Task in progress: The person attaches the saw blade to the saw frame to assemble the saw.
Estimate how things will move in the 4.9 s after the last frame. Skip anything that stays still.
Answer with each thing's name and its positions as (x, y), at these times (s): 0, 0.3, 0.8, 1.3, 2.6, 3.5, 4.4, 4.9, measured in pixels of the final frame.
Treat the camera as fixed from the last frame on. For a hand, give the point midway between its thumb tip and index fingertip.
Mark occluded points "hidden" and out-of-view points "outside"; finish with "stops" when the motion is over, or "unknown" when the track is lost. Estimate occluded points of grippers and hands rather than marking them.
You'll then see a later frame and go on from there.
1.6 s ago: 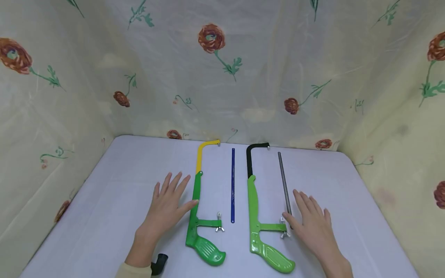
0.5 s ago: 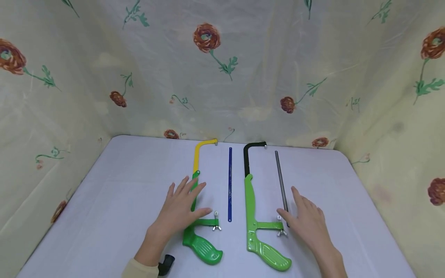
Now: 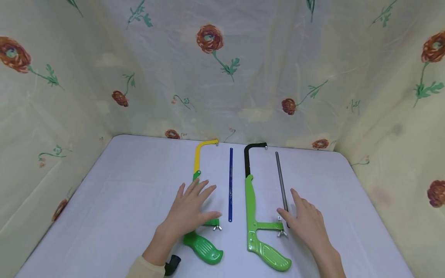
left hand: (227, 195) (233, 199) (238, 201) (246, 204) (268, 213) (271, 220) stops

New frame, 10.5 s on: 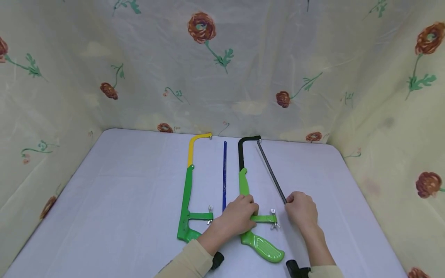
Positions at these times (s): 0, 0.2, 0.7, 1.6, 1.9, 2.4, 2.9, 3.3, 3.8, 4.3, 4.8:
right hand: (293, 201) (293, 200) (287, 197) (285, 195) (284, 194) (283, 193) (283, 193) (281, 193) (279, 193) stops

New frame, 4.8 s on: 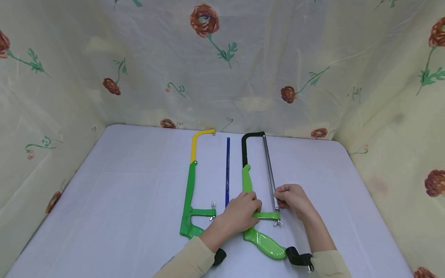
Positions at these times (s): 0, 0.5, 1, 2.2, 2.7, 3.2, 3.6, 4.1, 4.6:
right hand: (279, 191) (279, 191) (278, 192) (279, 192) (280, 194) (281, 198) (282, 201) (284, 211) (285, 218)

